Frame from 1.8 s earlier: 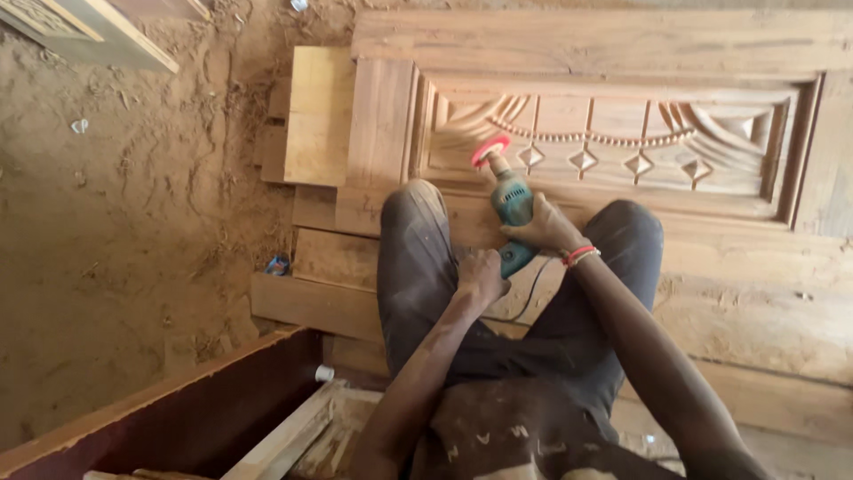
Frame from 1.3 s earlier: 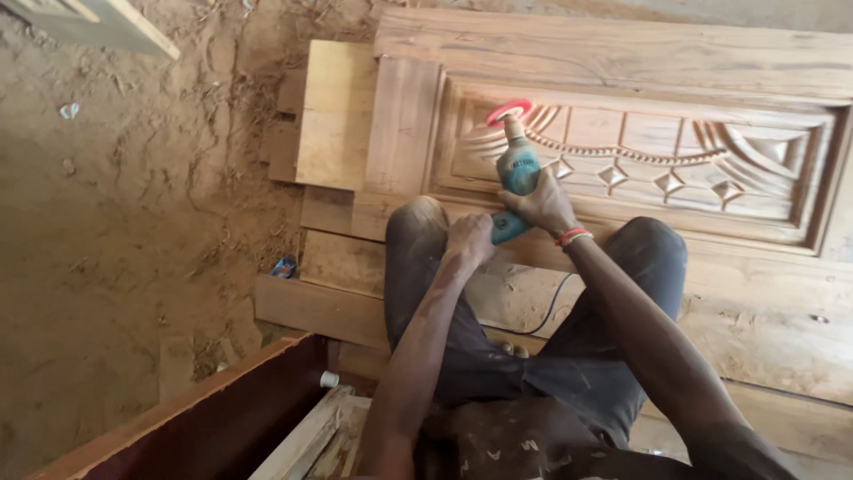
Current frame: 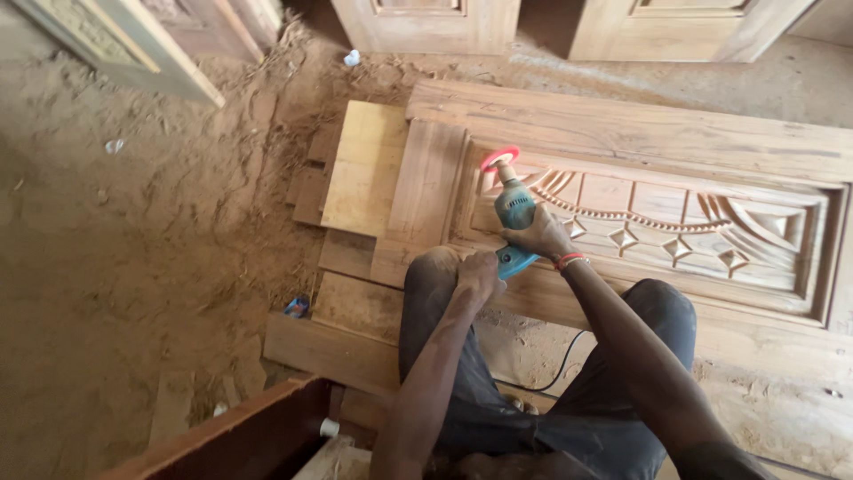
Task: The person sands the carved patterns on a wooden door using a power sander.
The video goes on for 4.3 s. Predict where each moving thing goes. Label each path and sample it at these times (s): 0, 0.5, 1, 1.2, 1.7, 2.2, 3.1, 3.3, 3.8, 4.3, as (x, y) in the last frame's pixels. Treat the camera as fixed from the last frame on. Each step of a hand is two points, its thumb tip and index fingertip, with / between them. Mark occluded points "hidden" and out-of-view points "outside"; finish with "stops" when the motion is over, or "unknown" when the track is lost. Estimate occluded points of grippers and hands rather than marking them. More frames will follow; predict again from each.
teal power sander with red disc: (516, 208) (547, 215) (500, 194) (505, 199) (520, 200) (525, 217) (535, 222) (528, 225) (519, 235) (527, 224)
left hand: (496, 283)/(492, 272) (491, 248)/(492, 243) (465, 261)/(463, 243) (465, 255)/(464, 241) (482, 264)/(482, 251) (478, 265)/(481, 253) (493, 278)/(494, 266) (497, 289)/(497, 278) (509, 309)/(500, 294) (522, 300)/(511, 282)
right hand: (502, 238)/(534, 217) (518, 222)/(534, 238) (487, 213)/(498, 222) (490, 212)/(499, 223) (504, 218)/(523, 230) (507, 225)/(518, 235) (519, 236)/(533, 243) (513, 245)/(537, 247) (504, 256)/(536, 235) (518, 253)/(547, 239)

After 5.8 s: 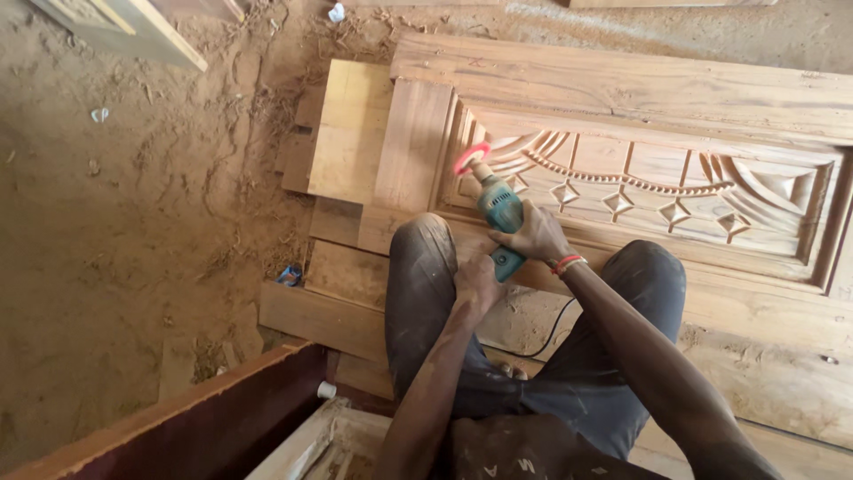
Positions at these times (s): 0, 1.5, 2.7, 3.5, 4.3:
teal power sander with red disc: (501, 209) (505, 162) (518, 173) (524, 181) (575, 213)
left hand: (498, 281)/(489, 271) (506, 241)/(498, 233) (490, 243)/(486, 228) (487, 243)/(484, 230) (525, 272)/(525, 261)
right hand: (492, 233)/(521, 214) (499, 192)/(525, 171) (504, 196)/(529, 194) (505, 199)/(534, 199) (555, 231)/(573, 235)

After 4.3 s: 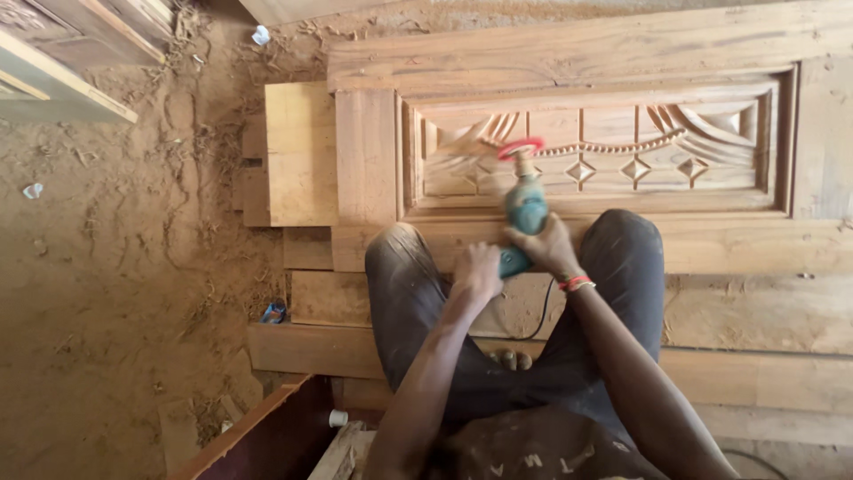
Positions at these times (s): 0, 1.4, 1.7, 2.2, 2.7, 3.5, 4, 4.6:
teal power sander with red disc: (525, 207) (507, 218) (540, 223) (525, 223) (522, 213) (563, 196) (519, 200) (555, 179)
left hand: (493, 276)/(491, 264) (472, 288)/(470, 280) (480, 275)/(482, 261) (481, 290)/(481, 278) (484, 270)/(484, 253) (507, 238)/(511, 234) (480, 271)/(479, 250) (506, 237)/(509, 225)
right hand: (510, 231)/(530, 228) (496, 239)/(507, 221) (513, 233)/(538, 230) (501, 244)/(524, 243) (502, 232)/(522, 226) (536, 208)/(546, 212) (496, 222)/(529, 218) (532, 190)/(557, 193)

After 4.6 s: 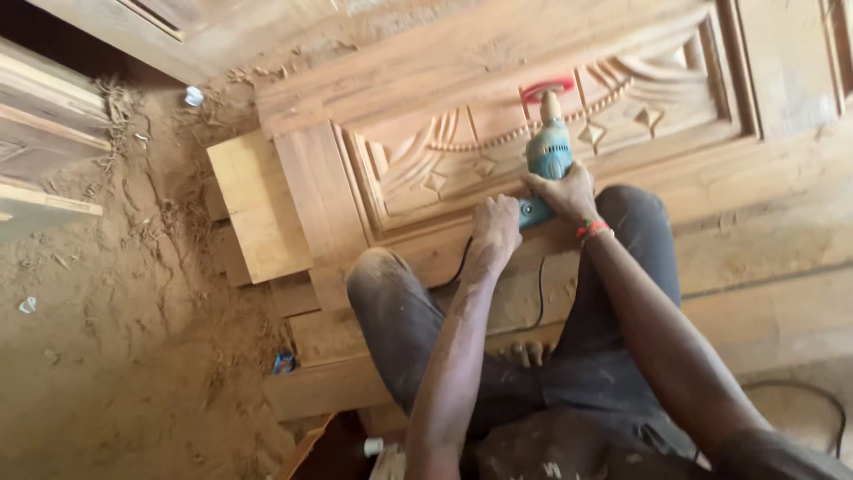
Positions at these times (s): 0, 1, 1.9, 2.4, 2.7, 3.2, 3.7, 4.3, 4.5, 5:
teal power sander with red disc: (549, 156) (593, 112) (630, 88) (674, 90) (693, 101) (707, 131) (709, 160) (695, 165) (693, 163) (678, 173)
left hand: (509, 227)/(510, 213) (551, 192)/(548, 175) (593, 174)/(598, 162) (606, 167)/(611, 155) (614, 170)/(617, 162) (641, 192)/(645, 185) (670, 238)/(671, 219) (668, 242)/(664, 221) (669, 250)/(661, 222) (666, 253)/(654, 224)
right hand: (526, 174)/(554, 170) (571, 136)/(593, 142) (614, 120)/(629, 124) (651, 111)/(662, 131) (665, 120)/(676, 141) (685, 148)/(688, 168) (692, 178)/(705, 195) (677, 187)/(702, 205) (672, 188)/(702, 203) (666, 195)/(703, 207)

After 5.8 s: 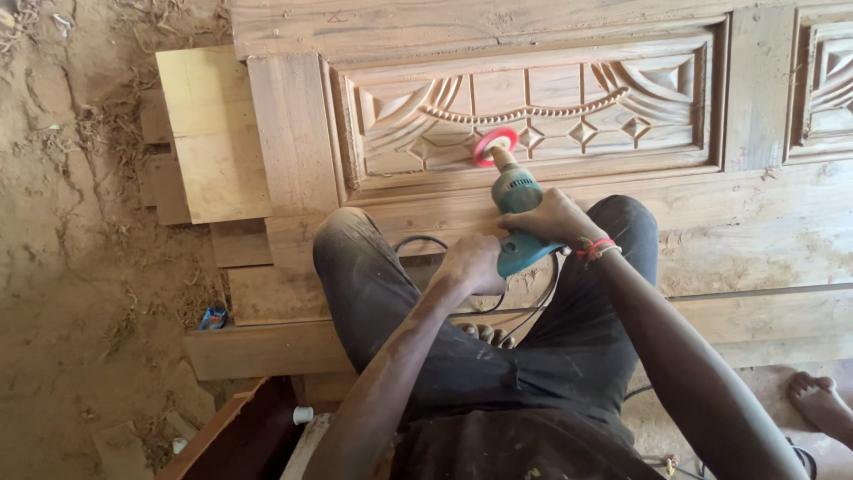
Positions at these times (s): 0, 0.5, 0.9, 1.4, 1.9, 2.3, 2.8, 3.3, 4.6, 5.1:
teal power sander with red disc: (518, 200) (576, 184) (549, 194) (528, 200) (514, 183) (643, 172) (597, 153) (644, 148) (593, 112) (574, 123)
left hand: (496, 281)/(488, 265) (550, 261)/(545, 245) (512, 256)/(510, 240) (488, 256)/(486, 238) (481, 260)/(479, 240) (598, 238)/(596, 216) (549, 219)/(543, 200) (592, 214)/(585, 192) (548, 187)/(547, 156) (539, 203)/(538, 166)
right hand: (508, 223)/(540, 223) (557, 206)/(587, 215) (528, 211)/(551, 227) (505, 217)/(522, 232) (500, 205)/(518, 211) (625, 188)/(651, 205) (603, 150)/(590, 158) (640, 164)/(637, 164) (573, 135)/(570, 138) (556, 150)/(552, 151)

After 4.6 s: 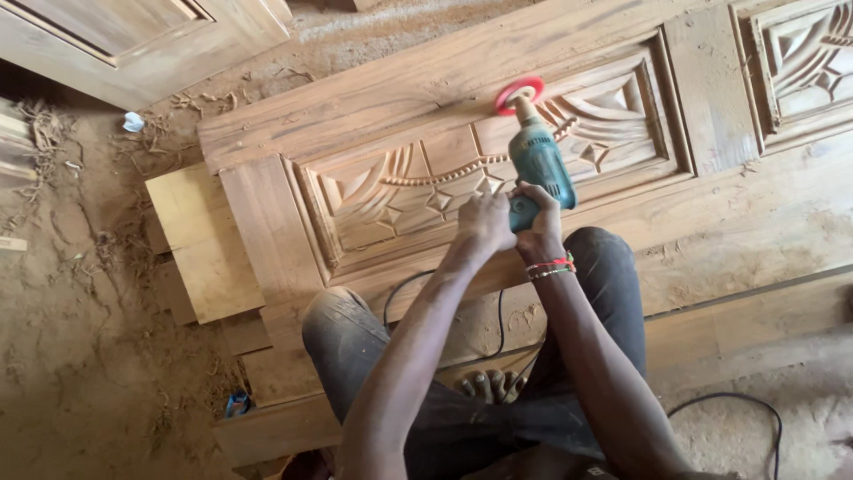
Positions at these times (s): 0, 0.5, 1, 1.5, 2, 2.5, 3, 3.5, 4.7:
teal power sander with red disc: (537, 160) (522, 172) (546, 173) (479, 179) (464, 188) (516, 200) (528, 201) (469, 214) (431, 238)
left hand: (510, 236)/(504, 207) (504, 252)/(498, 217) (515, 251)/(507, 225) (470, 261)/(461, 232) (473, 267)/(453, 231) (517, 287)/(499, 250) (527, 287)/(510, 250) (461, 290)/(451, 263) (393, 309)/(389, 292)
right hand: (524, 184)/(521, 187) (511, 200)/(508, 201) (528, 206)/(522, 203) (473, 211)/(471, 211) (464, 224)/(459, 223) (510, 234)/(503, 233) (525, 239)/(519, 237) (462, 248)/(458, 246) (408, 264)/(427, 277)

